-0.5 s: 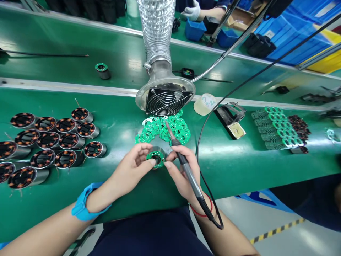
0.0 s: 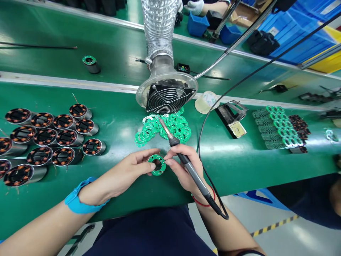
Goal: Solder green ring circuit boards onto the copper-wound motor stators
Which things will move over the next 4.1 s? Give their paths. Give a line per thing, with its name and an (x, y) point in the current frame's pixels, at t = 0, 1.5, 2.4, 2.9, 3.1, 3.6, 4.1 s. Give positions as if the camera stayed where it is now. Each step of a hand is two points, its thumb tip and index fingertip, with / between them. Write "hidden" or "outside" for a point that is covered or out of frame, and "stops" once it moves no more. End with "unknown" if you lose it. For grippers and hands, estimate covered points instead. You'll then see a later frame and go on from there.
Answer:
soldering iron: (188, 164) (174, 160) (186, 158) (218, 134) (218, 131) (230, 136) (194, 149)
stator with green ring board: (157, 164) (154, 157) (155, 159) (106, 85) (115, 65) (116, 61) (116, 61)
copper-wound stator: (94, 147) (94, 147) (94, 147) (94, 147) (94, 147) (94, 147) (108, 155)
left hand: (159, 165)/(163, 151) (158, 159)/(161, 149) (157, 166)/(160, 147) (114, 85)/(108, 85) (124, 60)/(118, 71) (104, 69)/(106, 80) (112, 159)/(112, 155)
right hand: (167, 159)/(169, 150) (152, 168)/(162, 146) (162, 161)/(168, 143) (211, 128)/(208, 119) (211, 120)/(208, 113) (219, 124)/(218, 122) (183, 144)/(182, 136)

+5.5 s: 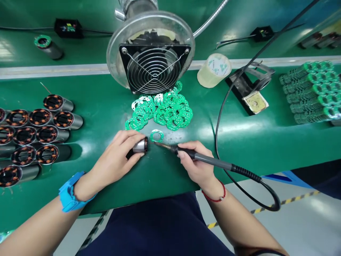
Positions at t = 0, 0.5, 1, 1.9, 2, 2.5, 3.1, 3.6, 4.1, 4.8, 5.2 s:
soldering iron: (200, 156) (198, 159) (199, 159) (182, 149) (179, 146) (154, 156) (157, 152) (156, 162) (177, 170) (155, 157) (158, 146)
copper-wound stator: (139, 146) (139, 145) (140, 143) (143, 154) (142, 152) (137, 152) (138, 153) (132, 151) (139, 151) (138, 151) (140, 146)
green ring circuit board: (157, 136) (157, 136) (157, 136) (155, 137) (150, 141) (140, 149) (142, 150) (138, 149) (143, 149) (142, 149) (145, 143)
left hand: (141, 149)/(146, 138) (141, 148)/(147, 136) (140, 147)/(149, 136) (146, 162)/(142, 132) (147, 158)/(148, 135) (129, 145)/(134, 148) (135, 145)/(134, 147) (131, 144)/(133, 149) (133, 144)/(133, 147) (132, 142)/(132, 146) (129, 145)/(133, 150)
right hand: (179, 149)/(177, 148) (178, 151)/(176, 149) (181, 151)/(179, 148) (160, 142)/(166, 128) (157, 141)/(161, 126) (142, 156)/(132, 138) (145, 158)/(132, 136) (150, 154)/(130, 139) (162, 167)/(155, 156) (146, 156)/(129, 139) (145, 150)/(138, 134)

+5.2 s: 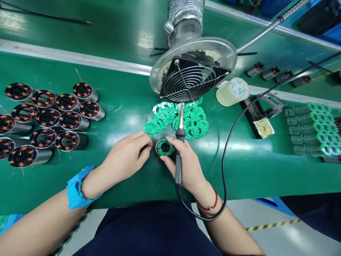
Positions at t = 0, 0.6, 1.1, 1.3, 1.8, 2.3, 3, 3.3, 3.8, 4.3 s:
soldering iron: (179, 153) (181, 170) (211, 182) (210, 182) (180, 165) (180, 153) (202, 172) (211, 182) (186, 158) (177, 155)
left hand: (149, 146)/(151, 151) (155, 145)/(154, 150) (153, 143)/(153, 147) (153, 143)/(152, 147) (152, 143)/(153, 148) (153, 145)/(155, 152) (152, 144)/(151, 150) (151, 144)/(151, 149) (152, 145)/(152, 149) (162, 150)/(166, 142)
right hand: (163, 154)/(163, 138) (166, 156)/(159, 146) (192, 175)/(182, 162) (191, 173)/(180, 161) (166, 158)/(159, 143) (163, 154)/(162, 135) (184, 163)/(183, 147) (190, 174)/(180, 162) (171, 155)/(171, 138) (160, 156)/(160, 141)

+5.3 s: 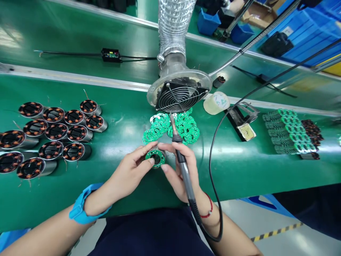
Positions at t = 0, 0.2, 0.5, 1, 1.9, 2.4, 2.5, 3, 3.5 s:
copper-wound stator: (155, 159) (156, 164) (156, 153) (156, 154) (155, 160) (155, 156) (156, 155) (155, 156) (152, 168)
green ring circuit board: (155, 158) (156, 162) (158, 162) (157, 158) (155, 159) (157, 162) (158, 163) (156, 161) (152, 167)
left hand: (156, 157)/(159, 142) (158, 160)/(163, 149) (146, 157)/(161, 141) (155, 159)/(153, 140) (159, 156)/(167, 150) (152, 161)/(159, 142) (148, 161)/(161, 143) (156, 158)/(152, 140) (156, 162)/(162, 157)
right hand: (161, 166)/(170, 145) (170, 158)/(169, 149) (169, 157)/(166, 150) (165, 158)/(171, 141) (157, 169)/(162, 148) (169, 160)/(162, 158) (170, 157)/(168, 151) (166, 157)/(171, 143) (164, 162)/(162, 158)

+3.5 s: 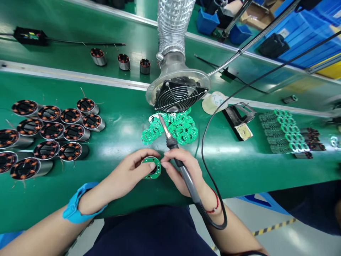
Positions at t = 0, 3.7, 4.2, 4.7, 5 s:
soldering iron: (184, 171) hidden hidden hidden (210, 158)
copper-wound stator: (151, 168) (89, 16) stops
green ring circuit board: (151, 167) (54, 45) stops
copper-wound stator: (145, 66) (145, 66) (145, 66) outside (144, 143)
copper-wound stator: (124, 62) (87, 42) (50, 85) (55, 92) (59, 96)
left hand: (155, 162)/(161, 157) (82, 53)/(86, 36) (62, 83)/(66, 84) (109, 54)/(104, 51) (141, 147)/(145, 135)

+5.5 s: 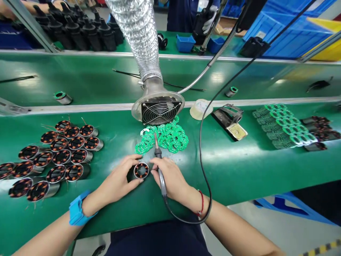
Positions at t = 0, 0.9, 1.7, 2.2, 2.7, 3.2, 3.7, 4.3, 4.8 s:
soldering iron: (160, 171) (184, 171) (196, 178) (196, 178) (186, 177) (178, 169) (164, 174) (164, 177) (173, 179)
copper-wound stator: (141, 171) (147, 165) (149, 162) (149, 163) (149, 163) (149, 170) (146, 169) stops
green ring circuit board: hidden (162, 156) (162, 156) (162, 156) (162, 156) (158, 162) (153, 169) stops
left hand: (139, 174)/(142, 165) (151, 169)/(152, 159) (153, 167)/(154, 156) (152, 167)/(155, 157) (153, 168)/(153, 157) (153, 176)/(154, 163) (143, 169)/(147, 166) (147, 163)/(149, 167) (143, 162)/(143, 166)
right hand: (154, 169)/(147, 164) (173, 164)/(166, 154) (180, 172)/(179, 169) (181, 173)/(180, 169) (176, 171)/(171, 160) (162, 165)/(164, 153) (152, 175)/(147, 159) (152, 175)/(145, 160) (162, 173)/(157, 160)

